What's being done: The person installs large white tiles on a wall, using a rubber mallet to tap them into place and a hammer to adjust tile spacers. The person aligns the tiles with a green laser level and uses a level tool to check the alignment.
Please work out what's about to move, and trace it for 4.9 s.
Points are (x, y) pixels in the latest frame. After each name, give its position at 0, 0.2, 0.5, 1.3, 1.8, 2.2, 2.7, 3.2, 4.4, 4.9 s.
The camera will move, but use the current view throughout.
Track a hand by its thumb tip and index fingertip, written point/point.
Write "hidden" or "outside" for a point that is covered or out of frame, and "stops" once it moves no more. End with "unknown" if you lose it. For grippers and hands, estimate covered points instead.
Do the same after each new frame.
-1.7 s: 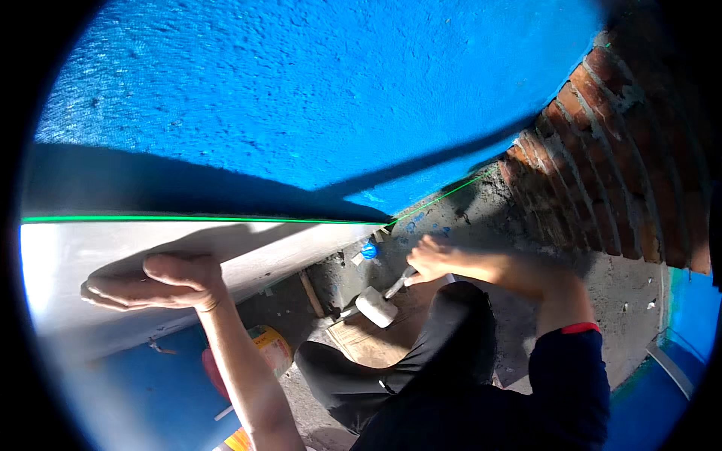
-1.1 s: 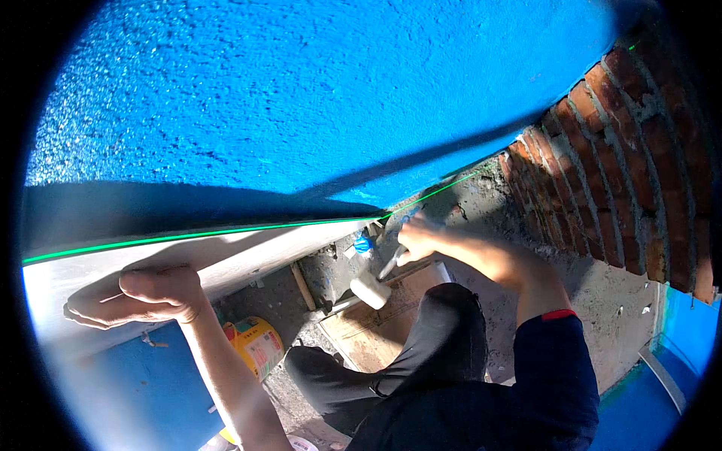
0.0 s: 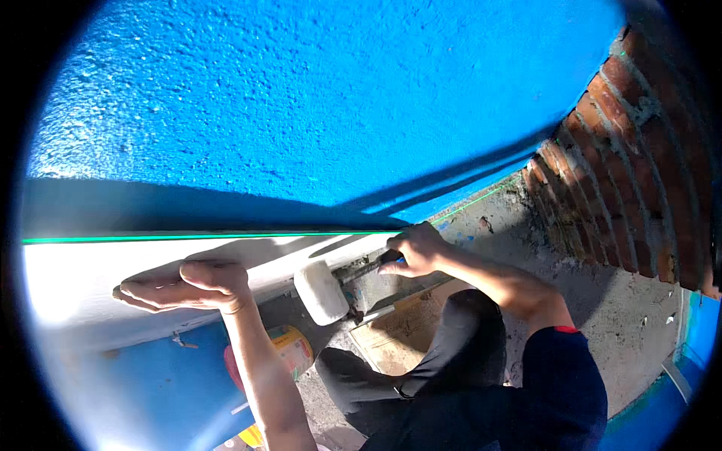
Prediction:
white rubber mallet: (338, 284) (325, 285) (317, 285) (252, 359) (214, 297) (186, 337) (213, 271) outside (77, 331) (83, 393)
right hand: (383, 286)/(401, 267) (373, 284)/(393, 263) (364, 296)/(380, 280) (292, 330)/(314, 303) (270, 317)/(292, 302) (243, 333)/(262, 311) (250, 305)/(292, 292) outside unknown

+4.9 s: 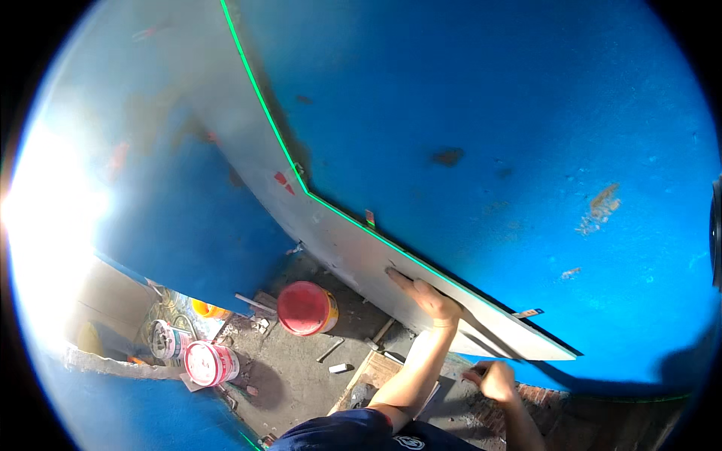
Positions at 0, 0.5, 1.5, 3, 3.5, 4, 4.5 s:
white rubber mallet: (460, 374) (454, 373) (457, 365) hidden outside (450, 382) (452, 387)
left hand: (416, 282)/(393, 270) (431, 285)/(399, 272) (397, 259)/(377, 247) (379, 234)/(338, 201) (335, 418)/(335, 418) (345, 370)/(337, 374) (381, 351)/(376, 350)
right hand: (462, 375)/(474, 375) (469, 387)/(486, 387) (486, 390)/(501, 388) outside outside (456, 396)/(457, 400) (452, 397)/(457, 399)

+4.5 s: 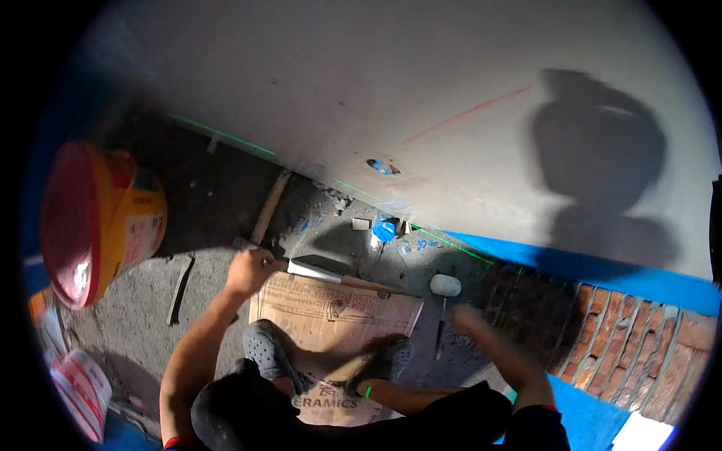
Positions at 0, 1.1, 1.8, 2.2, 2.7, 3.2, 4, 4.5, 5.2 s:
small white wedge spacer: (361, 224) hidden (340, 232) (294, 258) (254, 160) (263, 171) (181, 336) hidden hidden
left hand: (284, 266)/(272, 264) (334, 316)/(331, 305) (319, 280)/(313, 266) (302, 258)/(302, 249) (256, 165)/(253, 163) (264, 178)/(260, 174) (185, 324)/(185, 329) (105, 295)/(102, 297) (92, 289)/(86, 289)
right hand: (446, 314)/(453, 312) (404, 232)/(407, 229) (345, 241)/(350, 229) (312, 269)/(314, 245) (340, 285)/(347, 272) (327, 286)/(333, 276) (201, 287)/(200, 271) (79, 295)/(62, 266) (88, 299)/(78, 263)

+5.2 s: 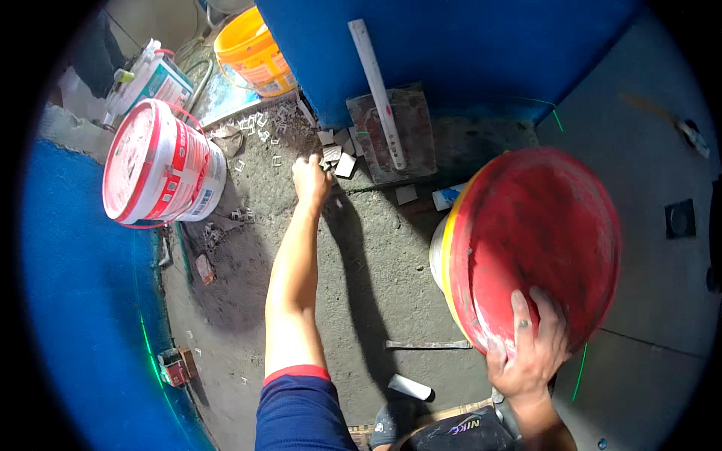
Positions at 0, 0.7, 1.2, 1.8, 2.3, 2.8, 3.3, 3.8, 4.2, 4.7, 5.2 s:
wooden-handled steel hammer: (510, 366) (510, 366) (510, 366) (510, 366) (510, 366) (518, 363) (516, 365) (516, 368) (498, 359) (484, 370) (498, 375)
flat steel chisel: (428, 345) (428, 345) (428, 345) (428, 345) (428, 345) (428, 345) (438, 333) (430, 329) (431, 330) (435, 340) (495, 409)
small white wedge spacer: hidden (514, 356) (552, 332) (552, 334) stops
small square tile offcut: (325, 165) (532, 355) stops
left hand: (319, 172)/(312, 159) (510, 352)/(511, 344) (546, 330)/(546, 326) (546, 336)/(546, 332) (516, 337)/(515, 328) (446, 377)/(443, 374) (419, 342)/(424, 331) (406, 335)/(411, 328) (409, 335)/(414, 328) (412, 343)/(417, 339) (486, 398)/(485, 390)
right hand: (492, 340)/(521, 295) (506, 428)/(515, 424) (488, 442)/(492, 439) (485, 437)/(487, 434) (484, 426)/(488, 422) (485, 377)/(498, 370) (484, 381)/(495, 369) (490, 384)/(496, 375) (465, 368)/(475, 363) (447, 387)/(462, 375) (474, 415)/(469, 409)

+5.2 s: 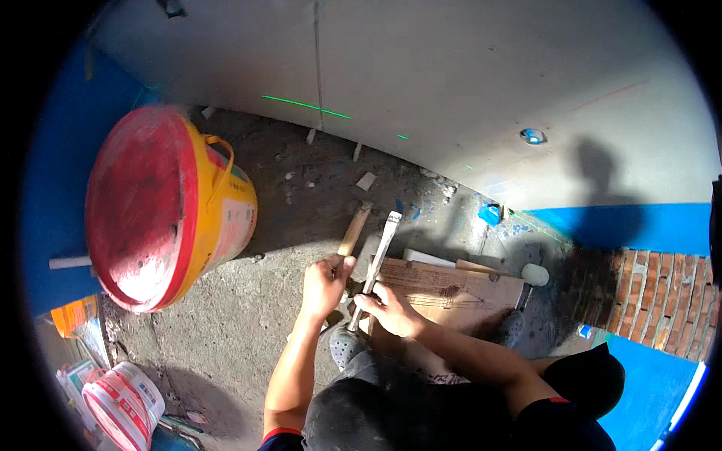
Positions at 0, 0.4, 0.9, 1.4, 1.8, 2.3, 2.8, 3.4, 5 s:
wooden-handled steel hammer: (350, 240) (348, 238) (389, 217) (391, 214) (393, 211) (396, 208) (384, 213) (381, 197) (362, 196)
flat steel chisel: (376, 267) (405, 245) (418, 229) (416, 230) (414, 231) (412, 232) (400, 239) (392, 201) (395, 194)
left hand: (355, 271)/(349, 267) (344, 268)/(349, 241) (395, 212)/(379, 197) (385, 177)/(375, 161) (376, 178)/(371, 165) (379, 220)/(381, 205) (378, 221)/(379, 204) (367, 182)/(358, 179) (360, 161)/(350, 163)
right hand: (360, 298)/(358, 295) (396, 276)/(397, 278) (398, 214)/(396, 227) (389, 171)/(390, 185) (383, 179)/(383, 194) (403, 262)/(404, 271) (404, 259)/(409, 265) (390, 224)/(395, 233) (387, 211)/(393, 221)

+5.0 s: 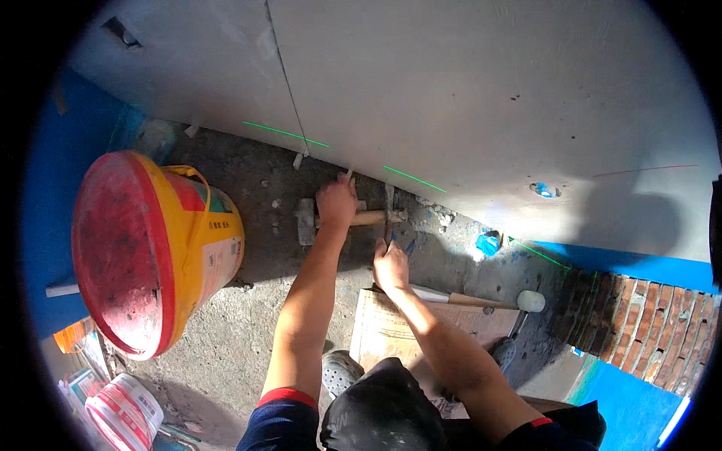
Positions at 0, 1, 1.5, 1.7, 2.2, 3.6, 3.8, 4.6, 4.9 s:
wooden-handled steel hammer: (357, 219) (357, 219) (368, 213) (352, 212) (333, 223) (408, 231) (415, 234) stops
flat steel chisel: (388, 221) (410, 239) (423, 250) (478, 327) (491, 325) (451, 248) (449, 244) (441, 237) (437, 238)
left hand: (352, 183)/(342, 184) (383, 180)/(377, 172) (363, 219)/(353, 207) (352, 224)/(347, 204) (322, 234)/(331, 213) (423, 262)/(426, 223) (430, 265)/(427, 237) (439, 257)/(420, 262) (435, 257)/(414, 264)
right hand: (380, 239)/(386, 247) (410, 237)/(412, 230) (420, 275)/(425, 287) (492, 343)/(500, 346) (496, 354)/(493, 362) (444, 269)/(442, 279) (442, 265)/(439, 274) (491, 238)/(496, 237) (498, 248)/(508, 246)

